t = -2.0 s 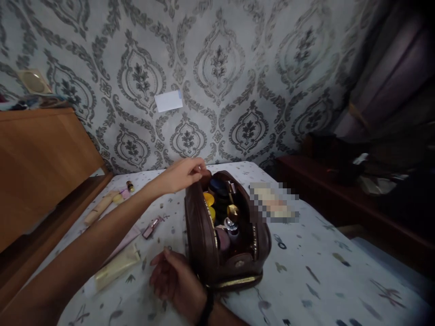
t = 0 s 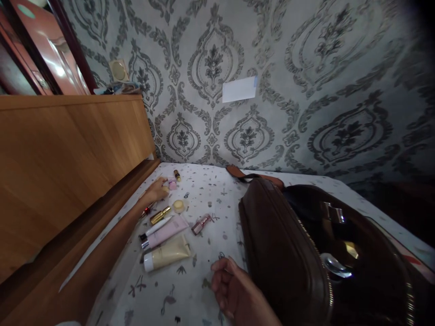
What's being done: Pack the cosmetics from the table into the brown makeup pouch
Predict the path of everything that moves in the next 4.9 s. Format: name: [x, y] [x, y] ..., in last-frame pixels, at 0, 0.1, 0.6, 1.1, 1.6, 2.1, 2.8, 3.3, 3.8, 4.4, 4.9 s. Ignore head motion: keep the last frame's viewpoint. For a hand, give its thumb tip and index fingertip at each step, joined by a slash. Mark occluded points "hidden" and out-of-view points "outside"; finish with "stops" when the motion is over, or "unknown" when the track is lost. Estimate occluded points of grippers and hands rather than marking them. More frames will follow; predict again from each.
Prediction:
small cream jar with gold lid: [166, 187] [164, 188] [171, 196] [181, 203] [217, 262] [220, 249] [303, 202] [289, 209] [289, 210] [285, 210] [285, 210]
left hand: [167, 193]/[167, 182] [164, 194]/[166, 186] [174, 198]/[177, 190] [186, 210]/[188, 201] [221, 278]/[225, 257] [225, 255]/[223, 248] [317, 210]/[314, 203] [299, 212]/[294, 205] [296, 217]/[295, 208] [204, 190]/[201, 190] [187, 209]/[183, 202]
right hand: [228, 257]/[215, 270] [228, 257]/[215, 269] [228, 259]/[214, 270] [227, 263]/[213, 270] [229, 265]/[214, 264] [244, 253]/[213, 271] [243, 255]/[212, 271] [235, 254]/[210, 271] [236, 254]/[211, 268] [238, 258]/[215, 270] [243, 263]/[213, 273]

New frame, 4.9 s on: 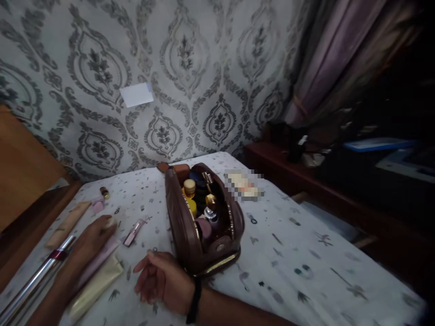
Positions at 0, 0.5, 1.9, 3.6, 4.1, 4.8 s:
small cream jar with gold lid: [111, 223] hidden [119, 251] [115, 270] [128, 273] [171, 182]
right hand: [153, 247]/[136, 271] [153, 249]/[136, 271] [110, 253]/[125, 244] [95, 287]/[114, 262] [128, 275]/[133, 261] [139, 258]/[135, 263]

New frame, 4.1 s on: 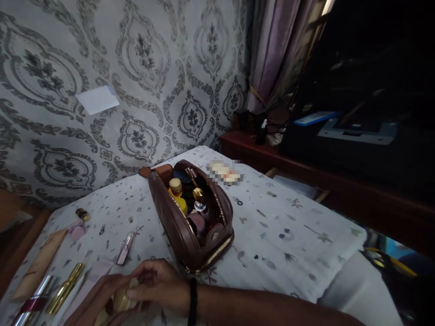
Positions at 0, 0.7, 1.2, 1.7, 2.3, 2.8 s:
small cream jar with gold lid: [126, 297] [153, 186] [182, 186] [184, 190] stops
right hand: [126, 299]/[130, 281] [135, 276]/[132, 283] [137, 276]/[134, 282] [135, 279]/[134, 284] stops

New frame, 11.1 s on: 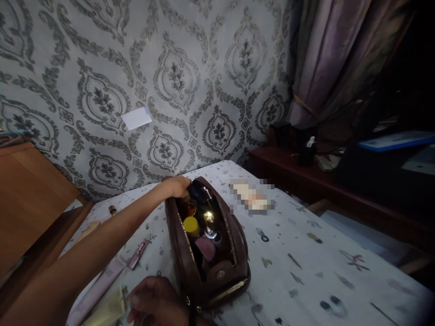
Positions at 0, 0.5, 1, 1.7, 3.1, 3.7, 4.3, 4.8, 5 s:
gold and brown dropper bottle: [113, 210] [113, 210] [113, 210] [113, 210] [113, 210] [113, 210] [114, 223] [117, 240] [139, 272]
small pink jar: hidden hidden hidden [96, 229] hidden [97, 242] [98, 244] [100, 246] [100, 247]
left hand: [184, 198]/[187, 192] [183, 197]/[186, 194] [183, 180]/[183, 177] [79, 261]/[83, 261] [110, 226]/[111, 223] [99, 240]/[105, 236] [120, 216]/[118, 211] [84, 249]/[94, 242] [105, 283]/[116, 272]
right hand: [130, 301]/[132, 295] [128, 299]/[133, 296] [128, 300]/[133, 294] [118, 301]/[122, 301] [114, 308]/[120, 308] [116, 306]/[119, 307] [120, 301]/[122, 304] [130, 279]/[123, 289] [145, 263]/[125, 289]

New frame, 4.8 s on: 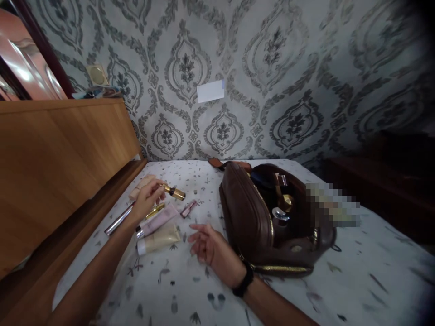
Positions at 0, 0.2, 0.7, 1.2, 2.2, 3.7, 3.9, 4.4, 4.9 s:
gold and brown dropper bottle: [175, 193] [195, 222] [195, 229] [193, 227] [194, 228] [192, 199] [214, 172] [253, 176] hidden
left hand: [164, 187]/[167, 186] [184, 215]/[187, 213] [185, 225]/[182, 231] [187, 232]/[188, 223] [184, 227]/[184, 228] [202, 191]/[203, 184] [238, 158]/[234, 153] [277, 166]/[269, 167] [253, 168]/[254, 171]
right hand: [205, 220]/[191, 227] [208, 216]/[192, 227] [203, 223]/[199, 232] [204, 222]/[200, 230] [204, 222]/[200, 230] [214, 215]/[198, 231] [214, 215]/[197, 230] [218, 213]/[198, 231] [214, 218]/[194, 232]

